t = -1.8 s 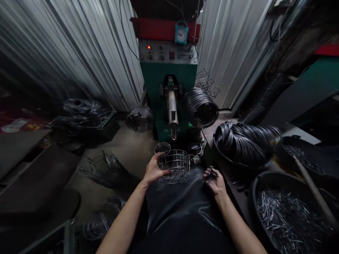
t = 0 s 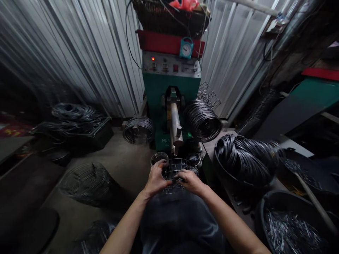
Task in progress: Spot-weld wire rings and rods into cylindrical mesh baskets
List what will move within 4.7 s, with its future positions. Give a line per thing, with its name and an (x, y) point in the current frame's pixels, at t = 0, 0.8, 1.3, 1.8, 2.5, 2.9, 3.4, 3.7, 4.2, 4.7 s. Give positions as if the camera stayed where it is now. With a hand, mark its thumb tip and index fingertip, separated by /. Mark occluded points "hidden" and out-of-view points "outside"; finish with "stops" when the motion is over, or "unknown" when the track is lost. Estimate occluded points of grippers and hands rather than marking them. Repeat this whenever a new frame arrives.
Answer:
cylindrical wire mesh basket: (175, 172) (174, 159) (173, 155) (169, 158) (172, 178) (176, 177) (175, 177) (175, 172) (174, 166) (175, 161)
bunch of short metal rods: (181, 179) (180, 163) (196, 187) (203, 187) (202, 199) (190, 180) (180, 182) (181, 178) (179, 169) (192, 167)
left hand: (171, 180)/(168, 165) (172, 163)/(169, 152) (171, 158)/(166, 148) (167, 166)/(155, 152) (165, 186)/(158, 166) (173, 184)/(169, 169) (170, 184)/(169, 167) (170, 179)/(169, 167) (172, 170)/(171, 159) (173, 162)/(171, 153)
right hand: (177, 180)/(173, 180) (177, 165)/(175, 159) (193, 181)/(194, 180) (202, 181)/(203, 181) (199, 197)/(197, 196) (189, 187)/(186, 181) (178, 186)/(172, 180) (177, 180)/(172, 179) (177, 170)/(173, 170) (186, 164)/(186, 160)

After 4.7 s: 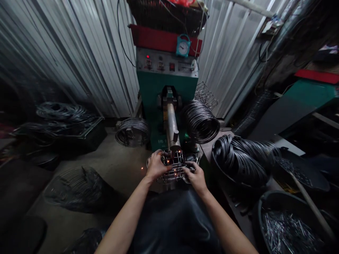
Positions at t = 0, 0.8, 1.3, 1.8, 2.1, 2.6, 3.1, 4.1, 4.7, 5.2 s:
cylindrical wire mesh basket: (172, 164) (171, 173) (170, 178) (174, 183) (175, 183) (176, 186) (175, 185) (171, 170) (171, 160) (168, 160)
bunch of short metal rods: (189, 170) (203, 192) (196, 190) (180, 187) (182, 188) (183, 193) (181, 195) (176, 174) (188, 177) (194, 199)
right hand: (183, 167)/(183, 163) (203, 184)/(203, 183) (191, 195)/(189, 189) (179, 188)/(176, 187) (179, 190)/(172, 188) (182, 196)/(173, 195) (176, 197)/(171, 193) (175, 175)/(170, 173) (183, 178)/(183, 175) (191, 192)/(193, 190)

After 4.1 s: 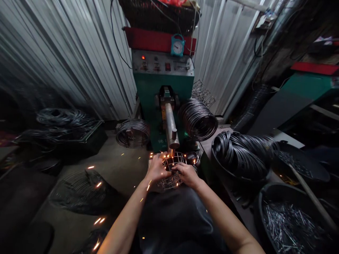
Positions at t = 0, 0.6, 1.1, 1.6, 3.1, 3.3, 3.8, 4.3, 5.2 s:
cylindrical wire mesh basket: (172, 168) (172, 158) (169, 158) (168, 160) (174, 178) (174, 173) (171, 166) (172, 160) hidden
bunch of short metal rods: (177, 171) (189, 173) (196, 195) (203, 188) (181, 184) (180, 180) (178, 169) (190, 166) (204, 186)
left hand: (170, 170)/(168, 153) (171, 163)/(167, 147) (171, 158)/(166, 143) (164, 167)/(155, 149) (169, 187)/(168, 163) (168, 183)/(168, 160) (169, 173)/(167, 153) (171, 165)/(165, 147) unknown
right hand: (176, 172)/(171, 170) (184, 175)/(184, 172) (193, 188)/(194, 186) (201, 183)/(201, 182) (177, 188)/(172, 185) (176, 182)/(171, 182) (173, 171)/(171, 170) (182, 165)/(182, 160) (204, 179)/(204, 179)

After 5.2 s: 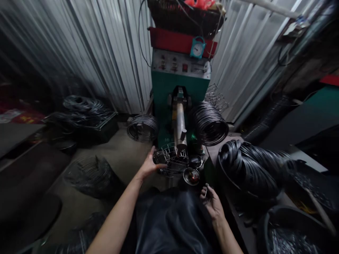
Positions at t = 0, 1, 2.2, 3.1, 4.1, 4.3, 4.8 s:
cylindrical wire mesh basket: hidden (174, 178) (177, 172) (177, 162) (173, 156) (174, 155) (177, 156)
bunch of short metal rods: (206, 193) (185, 184) (180, 182) (194, 169) hidden hidden hidden
right hand: (206, 186)/(206, 186) (180, 192)/(180, 186) (178, 183)/(173, 180) (188, 169)/(189, 164) (182, 142)/(182, 145) (180, 143)/(180, 145) (181, 141)/(180, 142)

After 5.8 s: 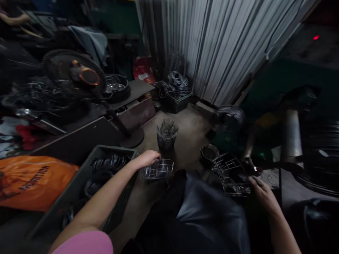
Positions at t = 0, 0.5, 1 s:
cylindrical wire mesh basket: (158, 169) (149, 165) (147, 167)
bunch of short metal rods: (258, 183) (244, 190) (253, 212)
left hand: (156, 160)/(159, 161) (153, 180)/(153, 178) (164, 176)/(164, 173)
right hand: (247, 178)/(245, 180) (235, 188)/(234, 188) (238, 203)/(239, 210)

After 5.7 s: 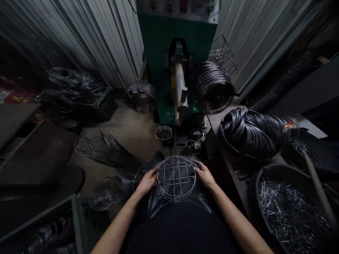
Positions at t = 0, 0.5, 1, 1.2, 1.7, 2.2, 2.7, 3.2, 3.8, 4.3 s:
thin wire ring: hidden (144, 178) (144, 180) (144, 177) (146, 177) (148, 178) (147, 179) (146, 159) (177, 175) (174, 167)
right hand: (193, 167)/(192, 162) (192, 169)/(189, 165) (192, 176)/(189, 166) (192, 178)/(189, 168) (194, 175)/(193, 168) (193, 174)/(191, 167) (192, 177)/(192, 168) (197, 161)/(190, 160) (194, 160)/(189, 161) (198, 170)/(188, 165)

